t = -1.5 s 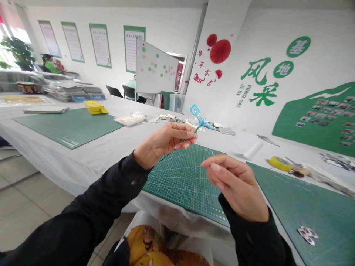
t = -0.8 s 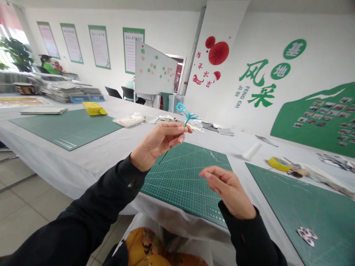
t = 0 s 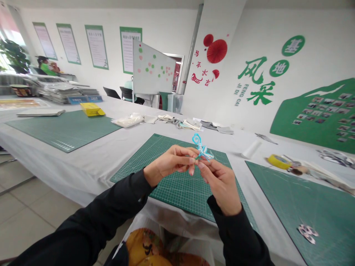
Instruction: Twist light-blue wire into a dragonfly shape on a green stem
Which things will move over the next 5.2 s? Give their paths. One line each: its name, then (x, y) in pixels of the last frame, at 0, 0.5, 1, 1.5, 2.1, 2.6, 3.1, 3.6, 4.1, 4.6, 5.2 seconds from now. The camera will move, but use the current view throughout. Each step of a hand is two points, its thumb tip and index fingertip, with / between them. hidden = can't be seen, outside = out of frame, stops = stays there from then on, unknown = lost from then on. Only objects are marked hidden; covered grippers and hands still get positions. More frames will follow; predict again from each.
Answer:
light-blue wire ornament on green stem: (201, 152) (194, 147) (185, 126) (200, 145) (193, 137) (197, 140) (194, 147) (190, 148) stops
left hand: (197, 161)/(197, 164) (192, 154)/(191, 159) (187, 139)/(185, 142) (198, 155)/(194, 159) (190, 147)/(189, 150) (196, 146)/(195, 148) (194, 150)/(193, 152) (189, 151)/(189, 153) stops
right hand: (199, 164)/(197, 171) (197, 164)/(193, 166) (173, 247)/(168, 253) (196, 170)/(192, 160) (189, 197)/(185, 198) (193, 151)/(191, 149) (195, 153)/(193, 157) (191, 154)/(191, 157) (192, 156)/(190, 157) (190, 158)/(189, 157) (193, 157)/(192, 150)

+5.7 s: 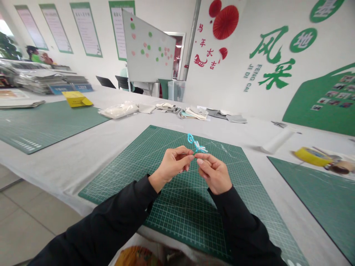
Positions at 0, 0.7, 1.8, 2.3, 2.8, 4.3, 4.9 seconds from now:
light-blue wire ornament on green stem: (197, 149) (198, 149) (195, 145) (194, 145) (194, 145) (189, 147) (196, 168)
left hand: (197, 158)/(194, 157) (196, 158)/(196, 157) (194, 154)/(193, 154) (194, 154)/(192, 155) (194, 155)/(193, 155) (182, 153)/(184, 154) (186, 167)/(188, 172)
right hand: (199, 160)/(196, 158) (200, 162)/(195, 160) (198, 168)/(195, 171) (218, 151)/(212, 148) (203, 159)/(194, 160) (218, 159)/(213, 157) (223, 159)/(222, 155)

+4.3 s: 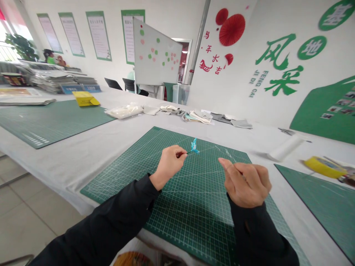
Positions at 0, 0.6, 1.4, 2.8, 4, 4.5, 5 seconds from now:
light-blue wire ornament on green stem: (193, 149) (200, 171) (211, 199) (183, 134) (180, 132) (179, 131) (183, 133)
left hand: (186, 155)/(188, 156) (190, 170)/(191, 175) (197, 199)/(201, 199) (184, 143)/(184, 143) (182, 144)/(180, 143) stops
right hand: (224, 163)/(220, 160) (229, 162)/(229, 158) (235, 157)/(230, 152) (214, 161)/(210, 162) (218, 161)/(213, 161) (215, 164)/(210, 163) (221, 165)/(218, 160)

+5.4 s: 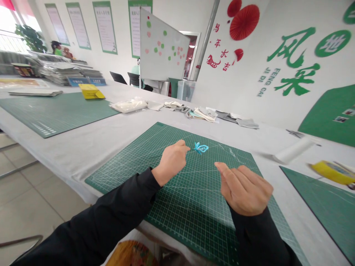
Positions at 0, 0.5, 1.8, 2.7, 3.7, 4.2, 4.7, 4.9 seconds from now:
light-blue wire ornament on green stem: (198, 148) (207, 179) (196, 134) (185, 129) (193, 140) (202, 172) (211, 173) (204, 149)
left hand: (185, 150)/(192, 153) (193, 169)/(199, 176) (192, 147)/(192, 144) (184, 140)/(184, 137) (181, 144)/(186, 145) (188, 163)/(191, 168) (200, 173)/(205, 173) (198, 158)/(199, 155)
right hand: (219, 167)/(219, 164) (238, 162)/(235, 156) (215, 162)/(210, 163) (211, 165)/(205, 164) (210, 170)/(207, 166) (228, 161)/(226, 156) (232, 157)/(227, 155) (228, 157)/(223, 156)

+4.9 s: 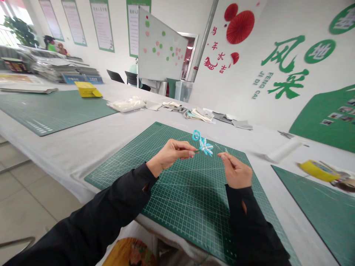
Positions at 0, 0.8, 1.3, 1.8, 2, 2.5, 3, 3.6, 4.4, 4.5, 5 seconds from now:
light-blue wire ornament on green stem: (202, 147) (186, 129) (184, 130) (192, 139) (196, 150) (206, 185) (204, 149) (192, 133) (192, 136) (193, 140) (200, 175)
left hand: (196, 155)/(197, 153) (184, 140)/(184, 137) (182, 141)/(183, 137) (181, 144)/(186, 144) (182, 150)/(187, 152) (196, 172)/(202, 181) (197, 157)/(199, 156) (189, 144)/(189, 142) (181, 143)/(186, 142) (181, 145)/(187, 145) (186, 168)/(191, 173)
right hand: (224, 155)/(219, 154) (209, 162)/(204, 160) (202, 167)/(198, 163) (205, 167)/(202, 164) (211, 166)/(207, 163) (230, 160)/(227, 155) (226, 159)/(221, 155) (215, 161)/(212, 158) (203, 167)/(199, 165) (201, 168)/(198, 165) (220, 164)/(214, 160)

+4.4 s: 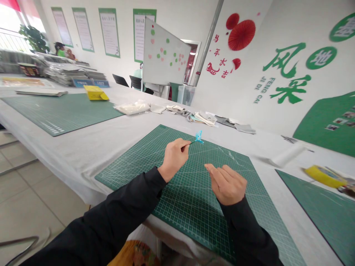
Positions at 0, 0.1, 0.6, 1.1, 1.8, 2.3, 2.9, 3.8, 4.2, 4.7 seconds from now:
light-blue wire ornament on green stem: (197, 139) (199, 142) (206, 177) (221, 171) (201, 138) (198, 138) (199, 141) (213, 188) (219, 181) (205, 142)
left hand: (187, 145)/(192, 144) (188, 147)/(193, 148) (192, 169)/(197, 175) (208, 175)/(212, 174) (199, 149)/(199, 147) (194, 148)/(195, 145) (192, 148)/(195, 145) (203, 180)/(210, 186) (207, 181)/(212, 180) (200, 152)/(200, 150)
right hand: (209, 169)/(206, 166) (208, 169)/(205, 166) (225, 166)/(220, 162) (227, 163)/(221, 162) (221, 165)/(216, 162) (211, 168)/(210, 166) (208, 170)/(206, 168) (227, 165)/(221, 165) (221, 165)/(215, 163) (218, 165)/(212, 164)

